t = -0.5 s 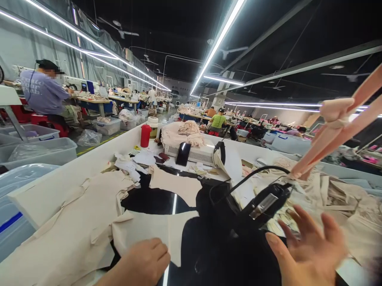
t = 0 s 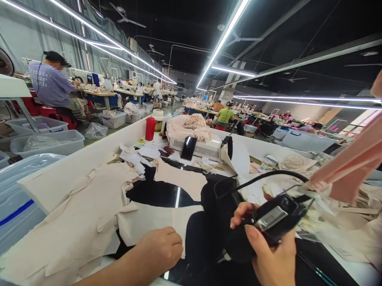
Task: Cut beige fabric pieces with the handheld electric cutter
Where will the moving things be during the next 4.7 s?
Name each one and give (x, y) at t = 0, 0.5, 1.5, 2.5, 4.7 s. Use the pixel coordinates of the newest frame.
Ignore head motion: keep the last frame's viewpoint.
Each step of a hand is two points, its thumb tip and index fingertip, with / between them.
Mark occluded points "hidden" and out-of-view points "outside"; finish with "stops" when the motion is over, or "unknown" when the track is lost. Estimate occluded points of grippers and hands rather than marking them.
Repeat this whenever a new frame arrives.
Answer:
black handheld electric cutter: (270, 224) (228, 229) (223, 225) (225, 223) (265, 210)
left hand: (177, 250)/(175, 259) (179, 249)/(177, 260) (183, 253)/(181, 250) (184, 254)/(183, 251) (188, 261)/(192, 264)
right hand: (245, 216)/(264, 196) (217, 220)/(234, 207) (214, 220)/(231, 207) (216, 218)/(234, 206) (237, 205)/(250, 207)

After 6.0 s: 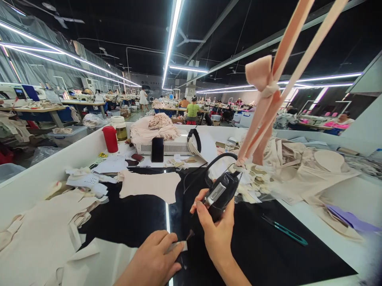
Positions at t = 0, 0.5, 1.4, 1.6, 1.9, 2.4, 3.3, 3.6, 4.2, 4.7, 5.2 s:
black handheld electric cutter: (216, 198) (216, 199) (220, 207) (219, 206) (221, 207) (224, 213) (211, 209) (215, 209) (222, 212) (219, 217) (221, 218)
beige fabric piece: (104, 265) (105, 265) (105, 266) (105, 266) (105, 266) (103, 271) (102, 271) stops
left hand: (178, 264)/(185, 245) (179, 265)/(184, 246) (176, 264)/(184, 246) (179, 265)/(184, 246) (177, 261)/(181, 250) (166, 263)/(171, 265) (166, 264)/(174, 265) (166, 264)/(174, 266) (165, 265)/(175, 268) (165, 264)/(174, 269) (161, 266)/(174, 264)
right hand: (197, 198)/(211, 189) (197, 200)/(209, 192) (200, 207)/(209, 206) (199, 208)/(207, 206) (202, 208)/(211, 203) (202, 212)/(215, 209) (191, 209)/(201, 208) (196, 207)/(206, 203) (200, 210)/(212, 200) (199, 215)/(214, 199) (201, 215)/(215, 203)

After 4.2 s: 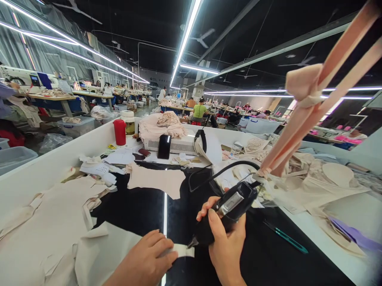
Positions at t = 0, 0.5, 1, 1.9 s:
black handheld electric cutter: (229, 210) (226, 214) (229, 215) (235, 230)
beige fabric piece: (112, 251) (110, 252) (110, 252) (117, 260)
left hand: (170, 253)/(178, 257) (170, 252)/(177, 258) (165, 253)/(177, 253) outside/(180, 259)
right hand: (209, 206)/(220, 198) (207, 210)/(222, 197) (210, 210)/(223, 200) (211, 222)/(229, 209)

